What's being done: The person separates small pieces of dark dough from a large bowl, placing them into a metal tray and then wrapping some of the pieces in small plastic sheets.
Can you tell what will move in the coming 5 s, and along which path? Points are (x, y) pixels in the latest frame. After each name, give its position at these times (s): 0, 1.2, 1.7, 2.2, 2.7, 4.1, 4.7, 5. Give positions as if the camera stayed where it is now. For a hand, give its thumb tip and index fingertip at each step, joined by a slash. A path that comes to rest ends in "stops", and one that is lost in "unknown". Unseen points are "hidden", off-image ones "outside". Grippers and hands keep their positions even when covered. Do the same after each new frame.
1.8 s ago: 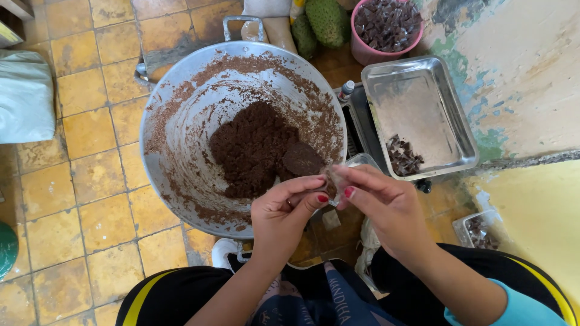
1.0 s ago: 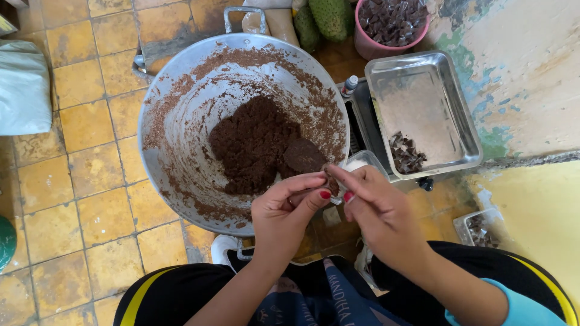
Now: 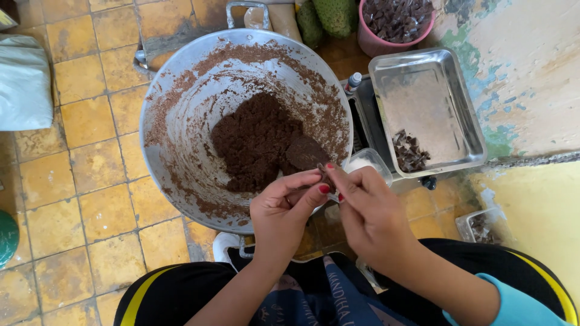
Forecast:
small dark dough piece in clear plastic wrapper: (327, 180) (321, 192) (321, 194) (316, 191) (325, 197) (321, 189) (321, 191) (318, 193)
left hand: (320, 191)/(318, 176) (307, 193)/(310, 184) (306, 192)/(309, 183) (300, 189)/(304, 179) (312, 197)/(315, 190) (314, 200)/(313, 180) (312, 199)/(312, 184) (306, 197)/(310, 182)
right hand: (346, 200)/(330, 167) (342, 193)/(329, 183) (342, 206)/(324, 181) (336, 204)/(331, 182) (335, 203)/(342, 193) (335, 202)/(332, 186) (337, 203)/(327, 186) (344, 216)/(320, 189)

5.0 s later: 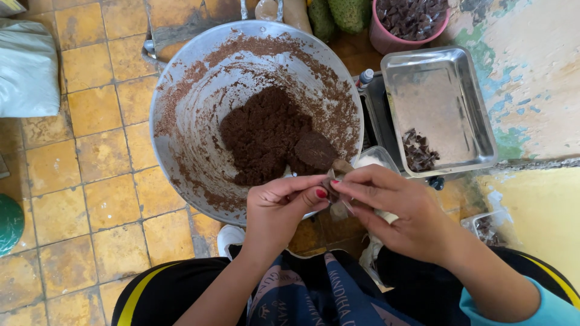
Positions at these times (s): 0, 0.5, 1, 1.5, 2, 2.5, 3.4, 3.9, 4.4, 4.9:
small dark dough piece in clear plastic wrapper: (331, 188) (337, 197) (333, 193) (332, 192) (336, 194) (335, 195) (354, 192) (358, 193) (353, 191) (353, 191)
left hand: (318, 192)/(322, 177) (323, 199)/(328, 186) (328, 204)/(329, 186) (324, 198)/(327, 187) (323, 197)/(327, 189) (323, 197)/(327, 191) (341, 197)/(346, 189) (347, 200)/(349, 191) (340, 196)/(344, 187) (344, 198)/(346, 189)
right hand: (357, 212)/(335, 184) (350, 210)/(340, 189) (344, 199)/(339, 187) (342, 197)/(337, 188) (346, 202)/(343, 189) (347, 202)/(341, 195) (364, 203)/(361, 187) (371, 203)/(366, 193) (364, 199)/(365, 183) (364, 200)/(359, 189)

